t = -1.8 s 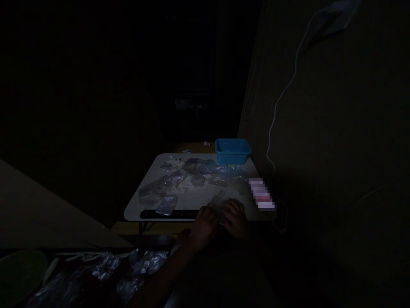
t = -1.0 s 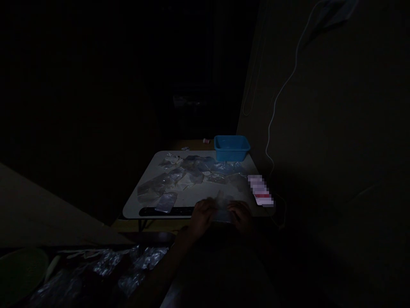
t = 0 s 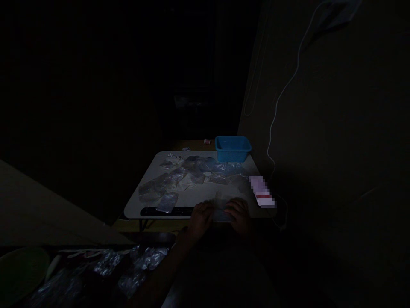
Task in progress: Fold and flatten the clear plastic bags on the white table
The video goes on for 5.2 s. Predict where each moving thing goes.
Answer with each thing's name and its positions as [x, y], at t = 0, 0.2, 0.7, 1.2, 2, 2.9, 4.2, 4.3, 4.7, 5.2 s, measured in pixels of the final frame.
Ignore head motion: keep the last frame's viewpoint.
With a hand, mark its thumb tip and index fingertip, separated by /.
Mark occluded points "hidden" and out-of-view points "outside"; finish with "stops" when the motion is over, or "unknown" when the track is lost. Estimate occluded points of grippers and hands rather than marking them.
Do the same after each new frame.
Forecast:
small folded clear plastic bag: [220, 210] [219, 210] [216, 207] [212, 206] [215, 199] [213, 202] [215, 203] [214, 205] [216, 208] [216, 208]
left hand: [212, 214]/[217, 210] [209, 213]/[214, 210] [206, 205]/[209, 201] [208, 193]/[205, 186] [210, 191]/[211, 188] [208, 196]/[212, 196] [208, 195]/[209, 188] [209, 194]/[210, 193] [212, 192]/[214, 194] [212, 193]/[215, 192]
right hand: [228, 213]/[223, 212] [228, 212]/[222, 207] [226, 210]/[218, 205] [227, 205]/[218, 199] [219, 192]/[220, 195] [219, 195]/[214, 191] [216, 193]/[215, 196] unknown

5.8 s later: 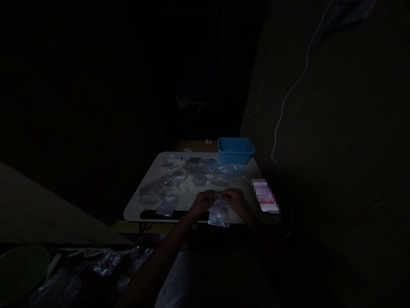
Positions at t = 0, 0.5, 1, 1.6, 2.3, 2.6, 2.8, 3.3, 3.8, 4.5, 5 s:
left hand: [217, 198]/[216, 201] [216, 201]/[216, 200] [215, 201]/[219, 198] [211, 202]/[214, 203] [218, 206]/[225, 198] [216, 209]/[223, 202] [215, 209]/[223, 204] [209, 213]/[219, 199] [216, 199]/[217, 197] [216, 199]/[216, 199] [214, 199]/[219, 195]
right hand: [220, 195]/[218, 196] [222, 201]/[228, 204] [224, 203]/[228, 206] [227, 204]/[225, 203] [227, 203]/[225, 203] [228, 207]/[223, 202] [231, 212]/[223, 202] [224, 212]/[219, 208] [227, 199]/[224, 200] stops

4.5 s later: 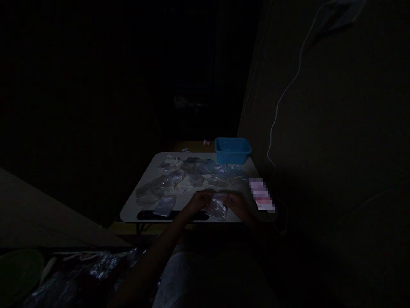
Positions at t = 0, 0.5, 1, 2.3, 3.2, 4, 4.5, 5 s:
left hand: [213, 198]/[214, 199] [212, 198]/[216, 194] [219, 202]/[220, 195] [215, 218]/[218, 207] [213, 215]/[217, 212] [212, 220]/[214, 210] [209, 209]/[212, 201] [213, 211]/[218, 203]
right hand: [222, 199]/[223, 202] [224, 201]/[223, 199] [223, 200]/[223, 200] [224, 213]/[220, 206] [221, 218]/[217, 213] [220, 214]/[217, 212] [218, 214]/[213, 211] [222, 210]/[216, 207]

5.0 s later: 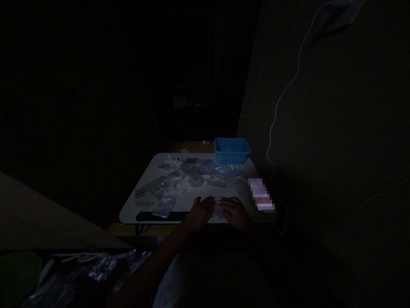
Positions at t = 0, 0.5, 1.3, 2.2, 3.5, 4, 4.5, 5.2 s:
left hand: [213, 211]/[218, 203] [214, 206]/[217, 205] [215, 210]/[216, 200] [215, 205]/[217, 197] [215, 194]/[211, 198] [216, 198]/[215, 198] [212, 195]/[211, 198] [215, 194]/[214, 198]
right hand: [222, 210]/[216, 207] [226, 209]/[217, 207] [225, 209]/[217, 205] [227, 205]/[220, 197] [219, 197]/[221, 200] [218, 199]/[220, 204] [222, 197]/[222, 202] [219, 196]/[219, 199]

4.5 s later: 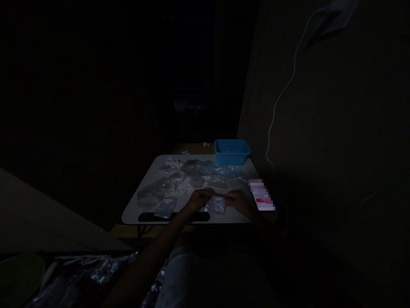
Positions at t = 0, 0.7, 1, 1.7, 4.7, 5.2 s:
small folded clear plastic bag: [216, 204] [219, 204] [219, 206] [219, 200] [227, 147] hidden
large crumpled clear plastic bag: [196, 182] [196, 182] [196, 182] [196, 182] [194, 180] [205, 182]
left hand: [212, 196]/[212, 199] [216, 194]/[215, 198] [219, 198]/[214, 203] [216, 194]/[213, 201] [188, 170]/[191, 168] [202, 190]/[204, 192]
right hand: [223, 198]/[223, 203] [220, 197]/[219, 199] [219, 198]/[219, 201] [225, 192]/[224, 196] [226, 137]/[227, 134] [218, 186]/[217, 187]

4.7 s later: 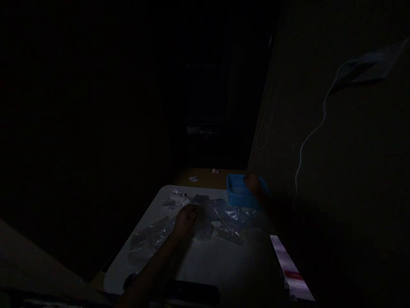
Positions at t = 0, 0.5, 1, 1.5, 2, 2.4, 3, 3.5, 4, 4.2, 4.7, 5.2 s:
large crumpled clear plastic bag: [202, 224] [215, 229] [225, 241] [228, 251] [228, 254] [235, 239] [234, 260] [234, 264] [230, 256] [229, 265] [227, 262] [227, 269]
left hand: [195, 212]/[200, 208] [211, 244]/[214, 246] [217, 254]/[224, 245] [220, 265]/[225, 266] [213, 256]/[224, 240] [214, 235]/[220, 226] [228, 268]/[222, 236] [221, 255]/[222, 260] [217, 255]/[216, 260] [216, 259]/[210, 256] [227, 288]/[228, 265] [224, 275]/[228, 264]
right hand: [241, 174]/[242, 170] [231, 237]/[229, 238] [230, 249]/[228, 252] [238, 255]/[229, 245] [233, 260]/[232, 262] [253, 247]/[250, 248] [233, 249]/[236, 257] [239, 241]/[236, 230] [244, 243]/[241, 233] [246, 269]/[238, 259] [244, 267]/[239, 255] [236, 296]/[225, 284]

